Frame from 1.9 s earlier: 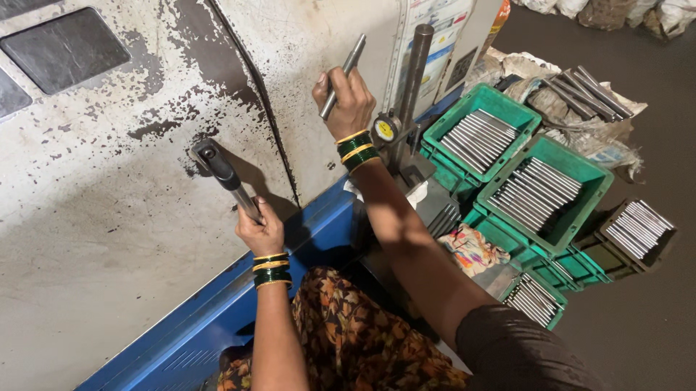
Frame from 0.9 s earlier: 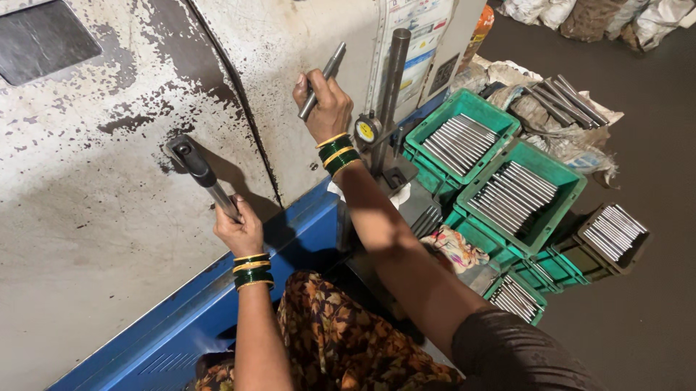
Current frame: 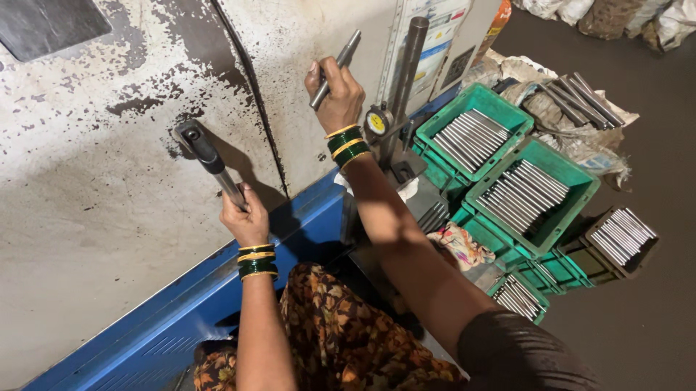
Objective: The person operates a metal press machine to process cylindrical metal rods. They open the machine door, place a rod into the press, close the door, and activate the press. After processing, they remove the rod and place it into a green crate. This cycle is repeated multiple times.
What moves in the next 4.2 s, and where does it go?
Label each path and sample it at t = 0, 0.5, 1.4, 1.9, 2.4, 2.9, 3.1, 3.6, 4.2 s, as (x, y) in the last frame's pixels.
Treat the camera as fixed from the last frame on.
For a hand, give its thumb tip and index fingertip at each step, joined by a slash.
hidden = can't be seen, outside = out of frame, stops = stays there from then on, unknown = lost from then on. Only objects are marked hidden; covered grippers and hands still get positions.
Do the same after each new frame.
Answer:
white sliding machine door: (122, 152) (121, 158) (125, 152) (123, 152) (125, 154) (125, 157) (123, 156) (119, 159) (105, 170)

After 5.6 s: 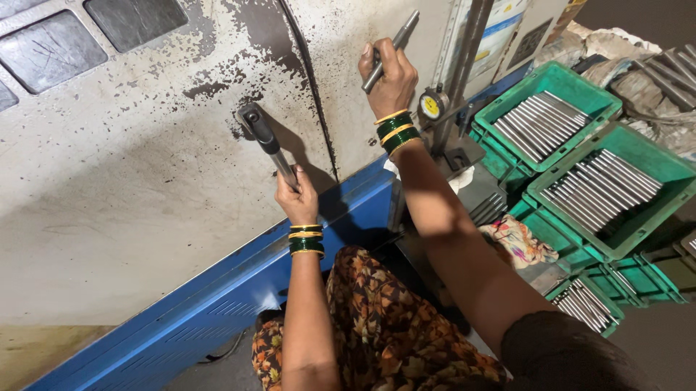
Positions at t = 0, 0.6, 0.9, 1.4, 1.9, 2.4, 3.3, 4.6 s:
white sliding machine door: (174, 143) (173, 147) (172, 147) (174, 149) (174, 150) (173, 149) (168, 161) (187, 182)
steel rod: (390, 51) (390, 51) (390, 52) (391, 52) (391, 51) (390, 52) (390, 52) (373, 231)
right hand: (369, 46)/(376, 52) (368, 44)/(375, 51) (368, 47)/(377, 54) (368, 47)/(376, 54) (368, 46)/(376, 52) (367, 47)/(376, 51) (368, 45)/(376, 52) (382, 196)/(367, 219)

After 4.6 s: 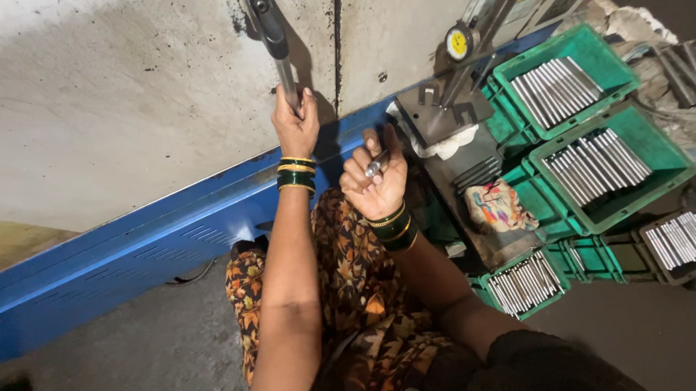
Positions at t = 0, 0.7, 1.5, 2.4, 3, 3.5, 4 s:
white sliding machine door: (174, 76) (183, 82) (172, 68) (151, 64) (143, 72) (59, 69) outside
steel rod: (377, 164) (389, 174) (380, 150) (378, 154) (378, 166) (345, 139) (266, 115)
left hand: (307, 88)/(301, 95) (306, 90)/(301, 95) (307, 89)/(301, 98) (309, 91)/(305, 94) (310, 96)/(304, 95) (234, 108)/(235, 117) (108, 159)/(107, 154)
right hand: (393, 129)/(375, 149) (403, 133)/(378, 143) (420, 131)/(382, 136) (370, 156)/(363, 143) (363, 168)/(358, 157) (336, 136)/(319, 114) (258, 98)/(239, 106)

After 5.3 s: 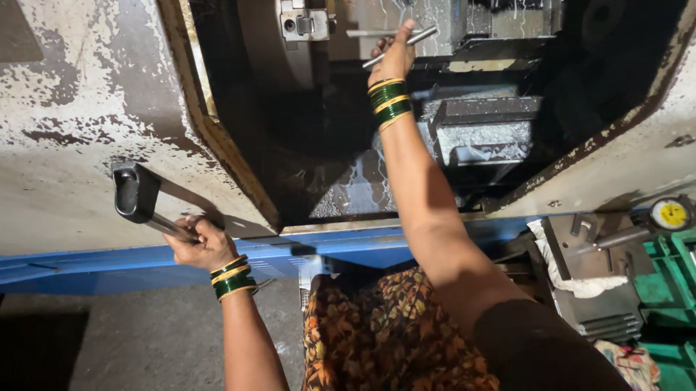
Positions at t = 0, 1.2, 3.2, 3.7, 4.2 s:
white sliding machine door: (76, 141) (92, 137) (90, 159) (196, 138) (327, 132)
steel rod: (400, 47) (362, 60) (354, 31) (354, 31) hidden
steel rod: (368, 33) (351, 24) hidden hidden hidden
left hand: (192, 224)/(188, 220) (193, 222)/(189, 222) (195, 235)/(194, 234) (300, 235)/(296, 236) (443, 228)/(437, 230)
right hand: (418, 3)/(400, 25) (345, 13)/(351, 40) unknown

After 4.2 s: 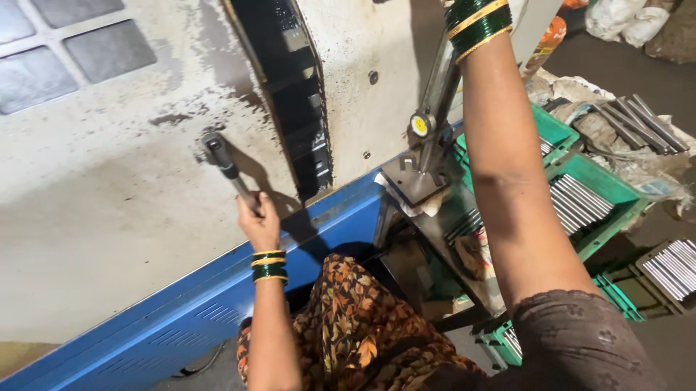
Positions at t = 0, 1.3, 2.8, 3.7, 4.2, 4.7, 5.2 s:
white sliding machine door: (136, 163) (225, 142) (251, 180) stops
steel rod: hidden (416, 49) (417, 234) (414, 245) (421, 234) (417, 226) (419, 224)
colourful patterned rag: (478, 252) (478, 252) (482, 247) (412, 217) (488, 214) (487, 249) (487, 249)
left hand: (263, 194)/(261, 198) (324, 198)/(292, 180) (414, 259)/(421, 263) (413, 261)/(415, 271) (410, 257)/(417, 264) (408, 251)/(415, 256) (414, 241)/(419, 244)
right hand: (429, 2)/outside (405, 58)/(407, 37) (479, 236)/(486, 233) (429, 216)/(423, 211) (485, 220)/(501, 210) (432, 221)/(435, 198) (416, 215)/(418, 207)

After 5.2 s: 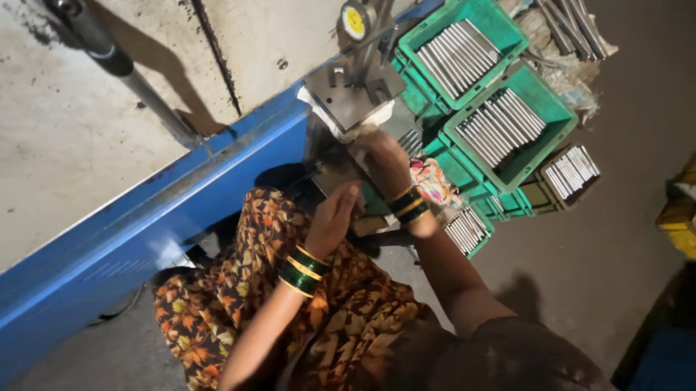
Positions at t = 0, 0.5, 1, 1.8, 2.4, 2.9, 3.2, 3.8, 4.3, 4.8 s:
steel rod: (360, 165) (363, 105) (363, 99) (347, 73) (343, 73) (349, 69) (397, 88) (401, 100) (361, 156) (328, 174)
small metal snap gauge: hidden hidden hidden hidden hidden hidden hidden (347, 204) (331, 184) (276, 193)
left hand: (355, 191)/(361, 191) (359, 195)/(361, 190) (373, 197)/(373, 194) (366, 200)/(369, 198) (362, 200)/(366, 199) (362, 203)/(362, 198) (358, 210)/(361, 207) (351, 212)/(355, 210) (321, 193)/(321, 182) (264, 196)/(271, 195)
right hand: (356, 153)/(358, 143) (347, 104)/(355, 101) (345, 100)/(356, 94) (340, 78)/(344, 66) (338, 76)/(342, 63) (335, 82)/(343, 72) (379, 90)/(381, 92) (382, 89)/(382, 104) (343, 177)/(352, 181) (314, 177)/(315, 169)

